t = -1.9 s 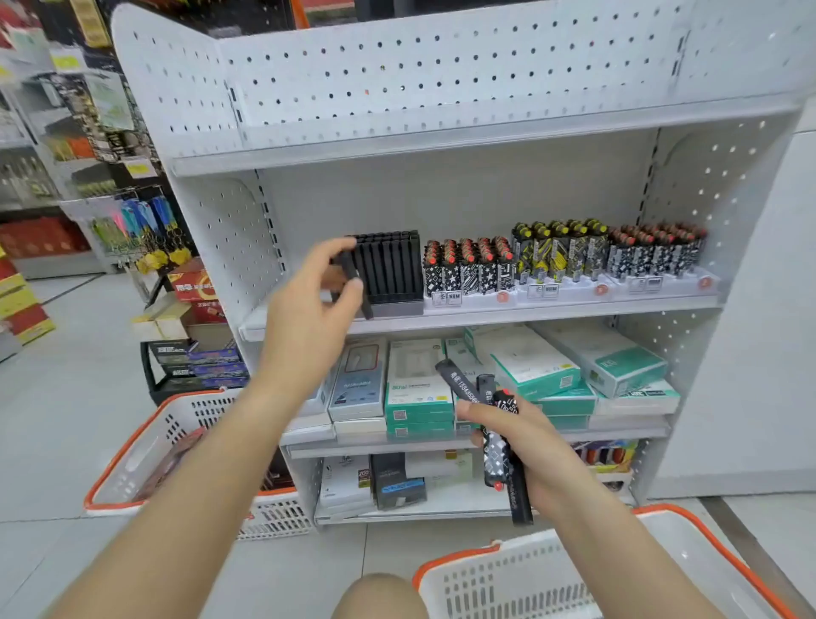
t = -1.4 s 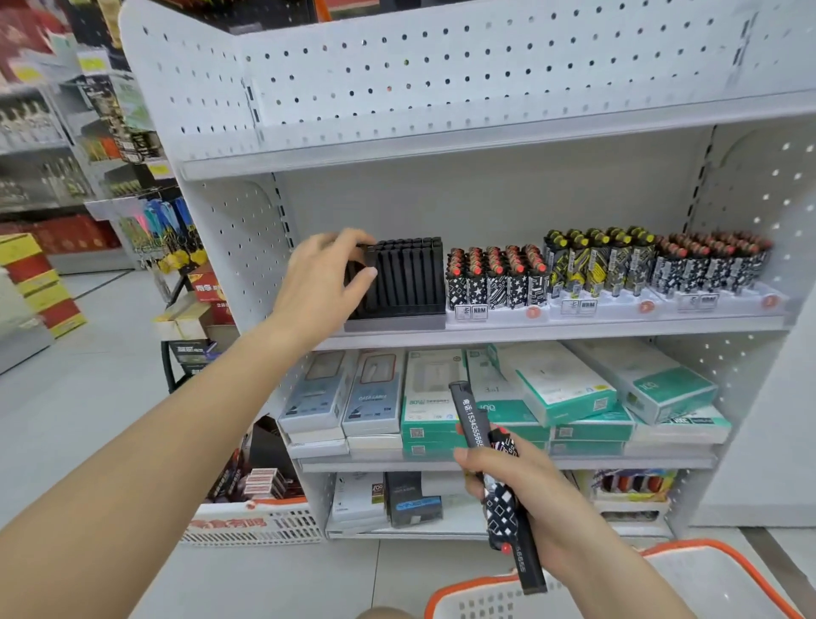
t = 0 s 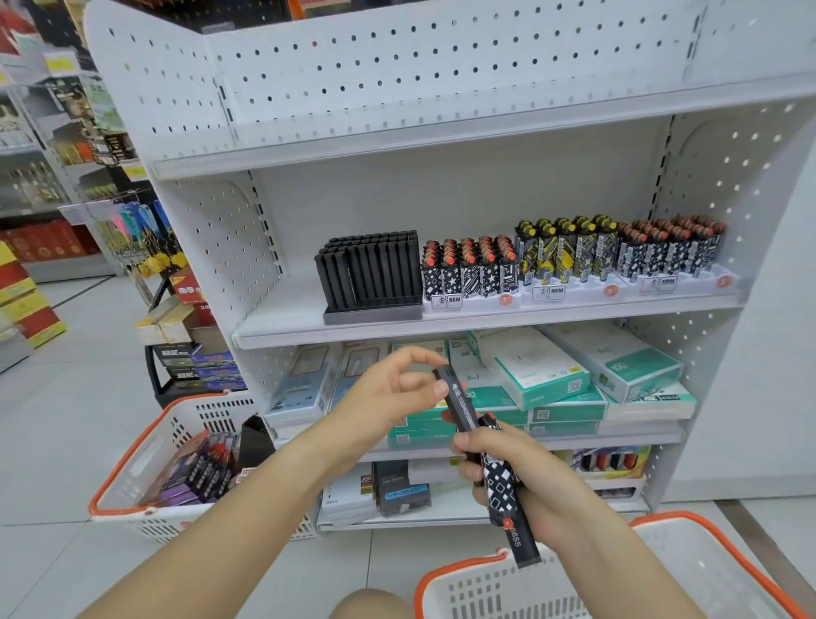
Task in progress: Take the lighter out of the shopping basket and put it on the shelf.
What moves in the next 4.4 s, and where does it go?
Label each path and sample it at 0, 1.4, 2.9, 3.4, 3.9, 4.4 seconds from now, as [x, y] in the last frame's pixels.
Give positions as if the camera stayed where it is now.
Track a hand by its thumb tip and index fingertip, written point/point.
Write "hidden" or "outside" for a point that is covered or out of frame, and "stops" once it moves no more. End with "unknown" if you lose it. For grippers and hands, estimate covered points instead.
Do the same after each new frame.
slim black lighter: hidden [490, 417] [352, 271] hidden hidden hidden
slim black lighter: [522, 537] [531, 527] [522, 509] [526, 492] [518, 439] [492, 403]
diamond-patterned lighter with red top: [500, 490] [520, 480] [517, 465] [539, 450] [563, 438] [534, 471]
left hand: [448, 386]/[449, 365] [412, 305]/[421, 292] [368, 253]/[358, 245] [403, 315]/[399, 282] [508, 464]/[521, 431] [486, 426]/[489, 402]
right hand: [444, 456]/[437, 432] [473, 447]/[449, 407] [478, 425]/[467, 409] [502, 407]/[505, 402] [534, 384]/[534, 380] [491, 411]/[496, 401]

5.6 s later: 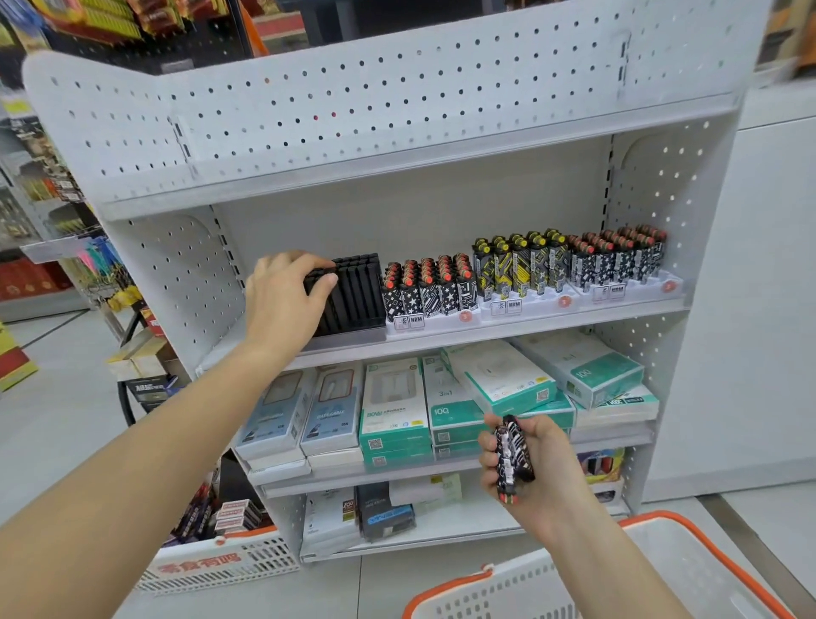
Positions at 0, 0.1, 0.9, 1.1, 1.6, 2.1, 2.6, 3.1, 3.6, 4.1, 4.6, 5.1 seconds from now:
diamond-patterned lighter with red top: [505, 466] [499, 461] [502, 425] [513, 411] [553, 383] [642, 340] [669, 242] [660, 249] [657, 256] hidden hidden hidden
diagonal-striped lighter with red top: [519, 449] [517, 449] [526, 446] [543, 448] [614, 445] [708, 416] [748, 414] [738, 391] [713, 384] [737, 366] [675, 319] [592, 269]
left hand: [330, 270]/[332, 264] [328, 270]/[329, 265] [502, 475]/[502, 416] [508, 442]/[511, 399] [526, 383]/[546, 360] [630, 333]/[628, 307] [675, 223]/[679, 206] [672, 231]/[672, 215] [665, 246]/[665, 228] [727, 330]/[744, 323] [662, 296]/[674, 279] [597, 249]/[600, 243]
right hand: [505, 422]/[479, 417] [501, 418]/[479, 416] [517, 401]/[496, 389] [527, 401]/[503, 388] [576, 400]/[565, 386] [662, 367]/[663, 351] [733, 365]/[717, 359] [737, 369]/[716, 356] [715, 366]/[700, 356] [736, 341]/[728, 333] [710, 348]/[687, 338] [685, 358]/[676, 347]

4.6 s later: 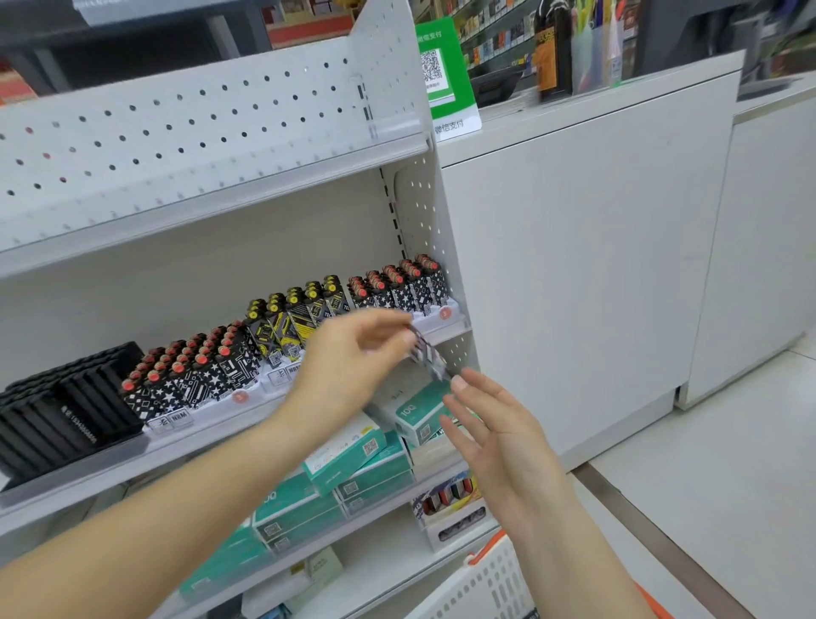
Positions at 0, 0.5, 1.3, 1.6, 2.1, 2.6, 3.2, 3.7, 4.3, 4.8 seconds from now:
diagonal-striped lighter with red top: [430, 356] [365, 313] hidden hidden hidden hidden hidden hidden hidden hidden
slim black lighter: hidden hidden outside outside outside hidden hidden outside outside [473, 595]
left hand: [413, 336]/[420, 317] [363, 293]/[368, 285] outside outside outside outside outside outside outside outside
right hand: [452, 385]/[451, 370] [449, 393]/[442, 382] outside outside outside/[544, 606] outside outside outside outside [448, 589]/outside

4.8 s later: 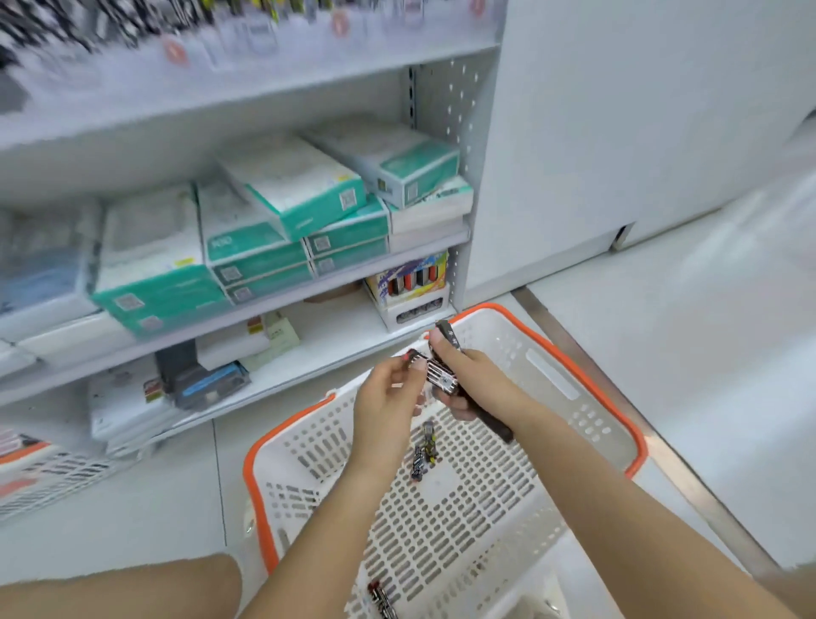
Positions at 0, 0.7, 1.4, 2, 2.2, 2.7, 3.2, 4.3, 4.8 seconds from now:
line-patterned lighter with red top: [435, 373] outside outside outside hidden hidden hidden hidden hidden
black-and-white patterned lighter with red top: hidden [519, 158] [526, 101] [541, 79] [542, 59] outside outside hidden hidden
slim black lighter: [492, 420] [565, 267] [566, 201] [588, 186] [590, 179] [586, 184] [566, 174] [546, 178] [389, 68]
slim black lighter: [449, 337] [543, 123] [551, 86] [591, 77] [600, 65] [607, 67] [598, 110] [597, 109] [499, 73]
left hand: [420, 358]/[424, 358] [432, 14]/outside outside outside outside outside outside [608, 100]/[573, 104] [351, 84]/[375, 57]
right hand: [426, 331]/[431, 378] [487, 130]/[483, 163] [499, 90]/[491, 110] [540, 79]/[528, 83] [551, 48]/[529, 66] [578, 30]/[527, 58] [550, 141]/[541, 91] [546, 148]/[536, 87] [447, 40]/[424, 15]

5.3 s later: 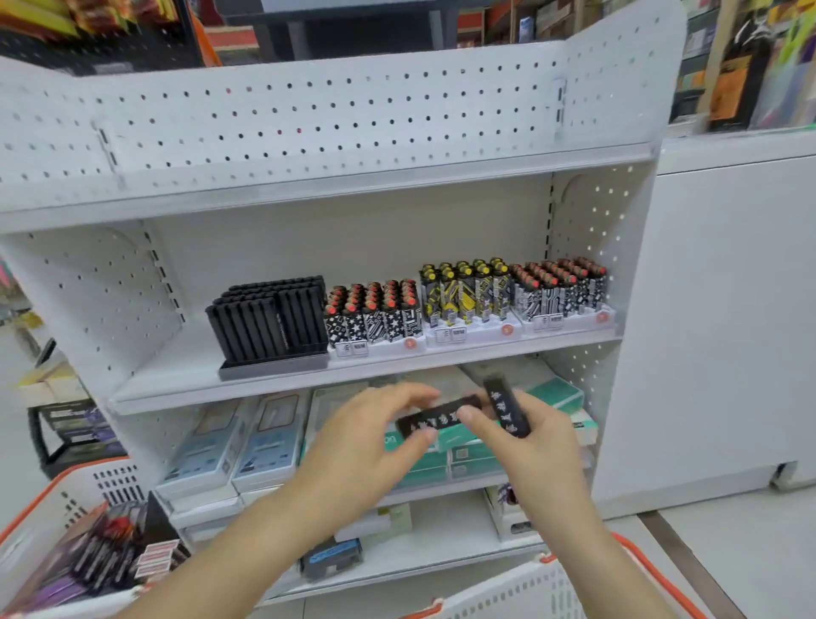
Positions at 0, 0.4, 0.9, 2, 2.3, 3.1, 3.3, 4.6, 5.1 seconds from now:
slim black lighter: [439, 416] [306, 330] [288, 314] hidden hidden hidden hidden hidden hidden
slim black lighter: [506, 406] [456, 413] [463, 415] [436, 422] [453, 409] [292, 323] [292, 326] hidden hidden
left hand: [434, 426]/[445, 394] [318, 332]/[326, 306] [300, 295]/[283, 290] [422, 426]/[433, 407] [413, 415]/[425, 404] [292, 296]/[283, 278] [298, 299]/[288, 281] outside outside
right hand: [457, 409]/[460, 405] [433, 406]/[432, 398] [437, 405]/[446, 439] [416, 432]/[434, 411] [434, 410]/[434, 388] [428, 519]/[430, 473] [424, 515]/[424, 471] outside outside

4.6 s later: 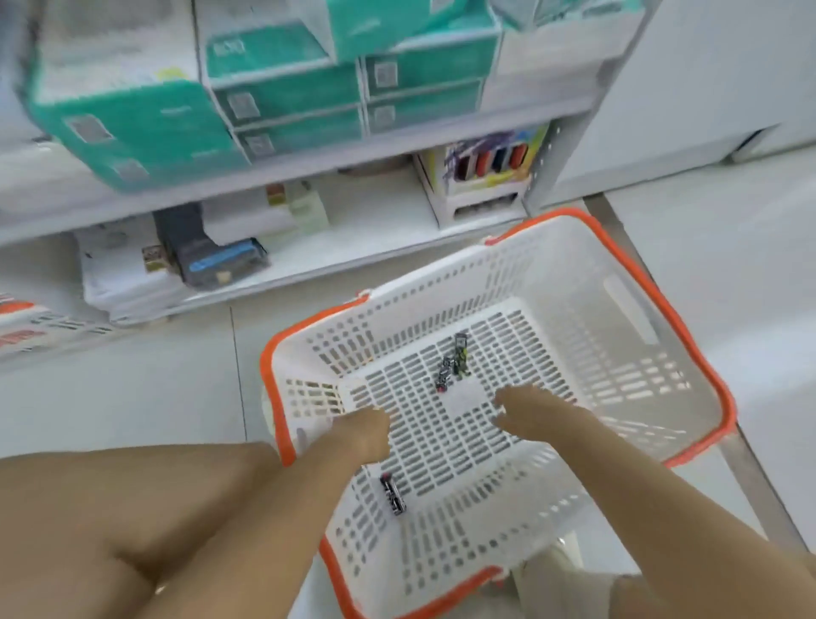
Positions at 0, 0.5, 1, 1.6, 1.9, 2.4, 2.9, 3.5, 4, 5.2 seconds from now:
black-and-white patterned lighter with red top: [393, 493] [398, 502] [399, 405] [460, 324] [584, 222] hidden hidden hidden hidden hidden
yellow-and-black patterned lighter: [460, 354] [459, 346] [435, 404] [495, 322] [620, 202] outside outside outside outside hidden
black-and-white patterned lighter with red top: [444, 373] [444, 373] [443, 412] [496, 362] [646, 302] hidden outside outside outside hidden
left hand: [372, 441]/[375, 445] [380, 482]/[391, 473] [401, 409]/[396, 405] [452, 330]/[463, 304] [518, 278]/[542, 147] unknown
right hand: [497, 410]/[497, 397] [451, 360]/[473, 348] [440, 417]/[450, 424] [492, 300]/[464, 317] [589, 218]/[550, 207] unknown

